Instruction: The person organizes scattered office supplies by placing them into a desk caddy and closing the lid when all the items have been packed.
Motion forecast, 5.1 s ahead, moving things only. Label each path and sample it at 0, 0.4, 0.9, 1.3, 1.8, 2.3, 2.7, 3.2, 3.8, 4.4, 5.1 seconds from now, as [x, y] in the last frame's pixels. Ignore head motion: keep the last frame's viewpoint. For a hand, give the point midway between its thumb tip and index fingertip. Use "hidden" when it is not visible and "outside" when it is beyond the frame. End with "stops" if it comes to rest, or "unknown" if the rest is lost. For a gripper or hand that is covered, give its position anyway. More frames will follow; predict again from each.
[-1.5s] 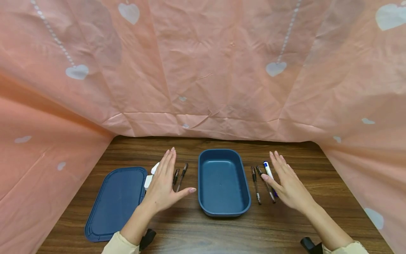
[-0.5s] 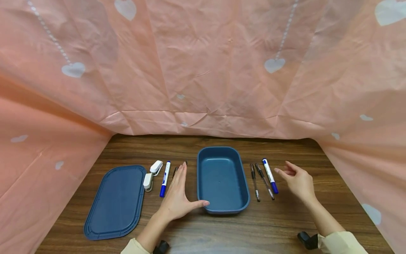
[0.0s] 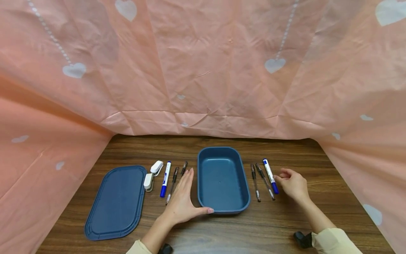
white marker with blue cap: [271, 176] [271, 176] [271, 176] [272, 176] [270, 159] [230, 156] [209, 178] [203, 187] stops
right hand: [281, 174] [278, 178] [277, 182] [278, 183] [274, 165] [234, 163] [213, 184] [207, 195] [206, 196] [208, 194] [228, 164]

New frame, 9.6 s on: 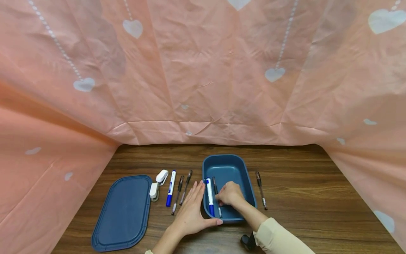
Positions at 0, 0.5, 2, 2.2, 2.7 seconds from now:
right hand: [220, 200] [221, 202] [227, 180] [234, 168] [257, 151]

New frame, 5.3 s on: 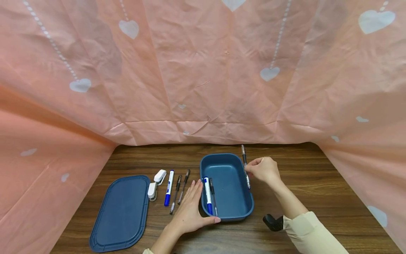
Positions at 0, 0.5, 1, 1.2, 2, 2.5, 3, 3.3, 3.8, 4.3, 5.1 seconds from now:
black pen with clear barrel: [246, 167] [218, 184] [219, 196] stops
right hand: [250, 170] [222, 186] [221, 197] [221, 198] [222, 200] [225, 197] [225, 182] [230, 168] [237, 184] [247, 195] [247, 198]

